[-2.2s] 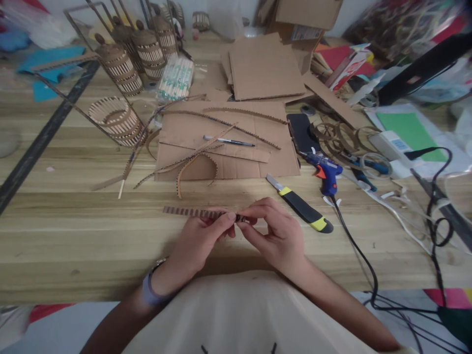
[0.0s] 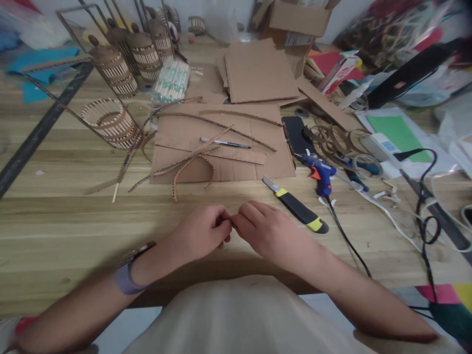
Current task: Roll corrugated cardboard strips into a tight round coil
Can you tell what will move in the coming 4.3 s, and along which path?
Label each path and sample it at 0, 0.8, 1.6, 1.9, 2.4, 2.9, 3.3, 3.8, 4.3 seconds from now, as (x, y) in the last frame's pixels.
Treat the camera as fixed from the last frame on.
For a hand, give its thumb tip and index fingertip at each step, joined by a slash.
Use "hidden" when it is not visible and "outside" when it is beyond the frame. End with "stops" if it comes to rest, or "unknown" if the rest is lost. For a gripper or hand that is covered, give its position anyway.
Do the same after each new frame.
corrugated cardboard strip coil: (230, 221) (235, 225) (237, 230) (238, 228) (236, 232) (233, 230) (237, 233) (235, 221) (237, 218)
left hand: (229, 225)/(227, 235) (239, 229)/(240, 234) (239, 231)/(231, 241) (237, 228)/(234, 238) (241, 234)/(235, 240) (235, 233)/(232, 240) (240, 234)/(238, 240) (236, 223)/(232, 236) (240, 218)/(238, 227)
right hand: (242, 223)/(239, 228) (237, 227)/(231, 223) (239, 232)/(231, 230) (235, 231)/(229, 226) (236, 233)/(232, 230) (236, 229)/(232, 231) (236, 232)/(228, 226) (240, 224)/(230, 224) (236, 219)/(225, 212)

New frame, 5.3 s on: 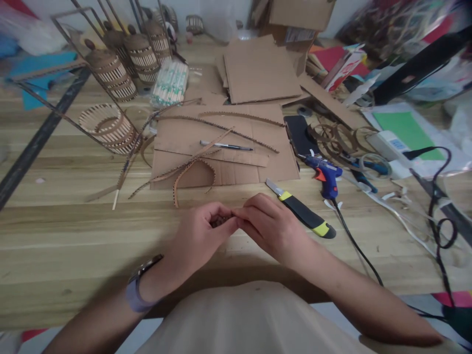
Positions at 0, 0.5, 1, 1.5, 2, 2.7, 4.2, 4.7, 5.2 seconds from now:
corrugated cardboard strip coil: (220, 220) (244, 226) (232, 223) (242, 229) (245, 229) (238, 224) (242, 223) (229, 221) (225, 223)
left hand: (242, 218)/(236, 224) (247, 227)/(246, 237) (247, 226)/(237, 237) (246, 229)/(243, 238) (247, 234)/(243, 238) (244, 225)/(241, 232) (243, 223)/(242, 229) (237, 223)/(237, 228) (244, 227)/(238, 231)
right hand: (238, 216)/(234, 223) (238, 229)/(235, 226) (244, 225)/(243, 232) (244, 229)/(234, 228) (242, 232)/(232, 225) (242, 226)/(233, 224) (241, 223)/(233, 217) (242, 223)/(233, 221) (245, 228)/(232, 224)

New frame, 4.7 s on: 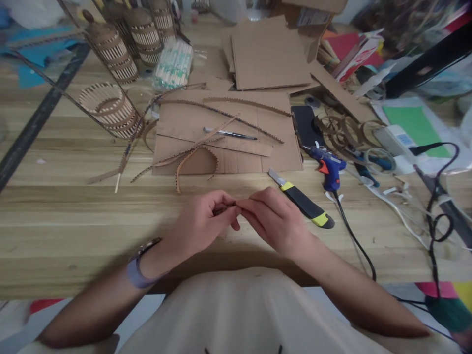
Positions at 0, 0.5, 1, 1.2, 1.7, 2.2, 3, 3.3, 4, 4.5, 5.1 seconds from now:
corrugated cardboard strip coil: (231, 206) (227, 207) (249, 211) (252, 218) (255, 229) (237, 218) (249, 229) (243, 220) (236, 217) (280, 251) (278, 249)
left hand: (240, 208)/(239, 213) (247, 211)/(240, 216) (245, 223)/(253, 222) (248, 218)/(245, 228) (258, 229)/(248, 230) (247, 219)/(248, 219) (257, 231)/(246, 230) (252, 225)/(249, 222) (240, 220)/(241, 217) (271, 245)/(277, 248) (281, 250)/(283, 243)
right hand: (245, 208)/(235, 207) (247, 212)/(235, 208) (248, 209)/(246, 208) (247, 220)/(246, 214) (246, 226)/(241, 222) (248, 217)/(238, 219) (245, 226)/(238, 223) (246, 223)/(244, 222) (245, 214)/(247, 221) (232, 202)/(237, 211) (233, 181)/(231, 190)

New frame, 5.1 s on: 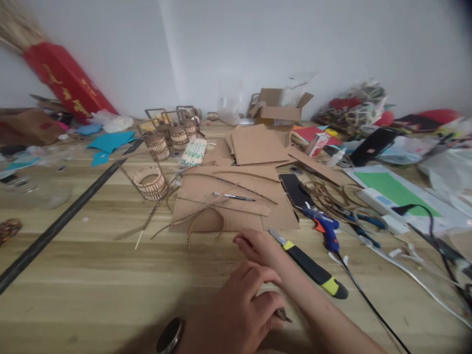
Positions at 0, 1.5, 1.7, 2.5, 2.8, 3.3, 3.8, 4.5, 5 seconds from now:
corrugated cardboard strip coil: (282, 315) hidden hidden (196, 250) (250, 299) (246, 296) (237, 280) (240, 280) (248, 300)
roll of white double-sided tape: (369, 218) (369, 218) (365, 216) (351, 207) (230, 250) (230, 256) (222, 247) (224, 249) (232, 254)
left hand: (284, 317)/(285, 308) (176, 217)/(174, 222) (183, 223)/(175, 228) (199, 252)/(200, 250) (246, 291)/(250, 290) (244, 293)/(247, 289) (238, 280)/(239, 276) (240, 279)/(243, 278) (245, 297)/(249, 290)
right hand: (237, 240)/(235, 248) (314, 212)/(311, 214) (363, 221)/(371, 215) (333, 228)/(328, 230) (243, 263)/(242, 267) (249, 269)/(244, 250) (255, 266)/(261, 264) (250, 259)/(243, 263) (261, 248)/(260, 251)

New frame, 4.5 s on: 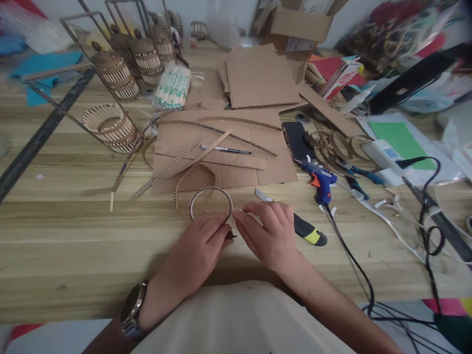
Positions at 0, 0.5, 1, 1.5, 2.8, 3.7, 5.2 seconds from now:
corrugated cardboard strip coil: (229, 235) (236, 256) (216, 226) (228, 228) (233, 226) (238, 240) (234, 239)
roll of white double-sided tape: (211, 207) (219, 217) (192, 201) stops
small piece of white tape: hidden (260, 189) (228, 230) hidden (235, 214) (238, 226) hidden
left hand: (229, 234)/(232, 233) (233, 254)/(238, 246) (217, 227)/(219, 225) (234, 234)/(230, 225) (234, 221)/(225, 220) (241, 236)/(224, 238) (238, 243)/(216, 229)
right hand: (241, 215)/(233, 218) (254, 204)/(253, 208) (235, 229)/(238, 194) (238, 228)/(244, 200) (234, 220)/(229, 206) unknown

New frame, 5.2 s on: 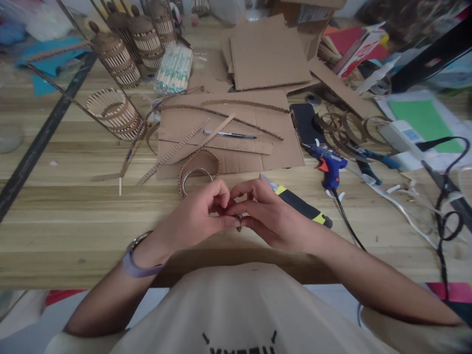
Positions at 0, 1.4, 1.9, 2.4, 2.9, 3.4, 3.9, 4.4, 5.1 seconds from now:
corrugated cardboard strip coil: (237, 218) (232, 205) (233, 206) (234, 209) (231, 202) (232, 202) (229, 204) (231, 203) (240, 220)
left hand: (241, 222)/(220, 209) (237, 201)/(228, 198) (239, 201)/(230, 200) (239, 203)/(230, 203) (236, 199)/(229, 198) (235, 201)/(231, 200) (232, 202)/(227, 200) (234, 201)/(229, 200) (245, 219)/(229, 200)
right hand: (237, 218)/(224, 221) (238, 201)/(232, 203) (238, 200)/(237, 209) (240, 202)/(239, 209) (238, 201)/(232, 200) (240, 198)/(235, 201) (247, 198)/(241, 200) (238, 200)/(233, 202) (242, 193)/(239, 199)

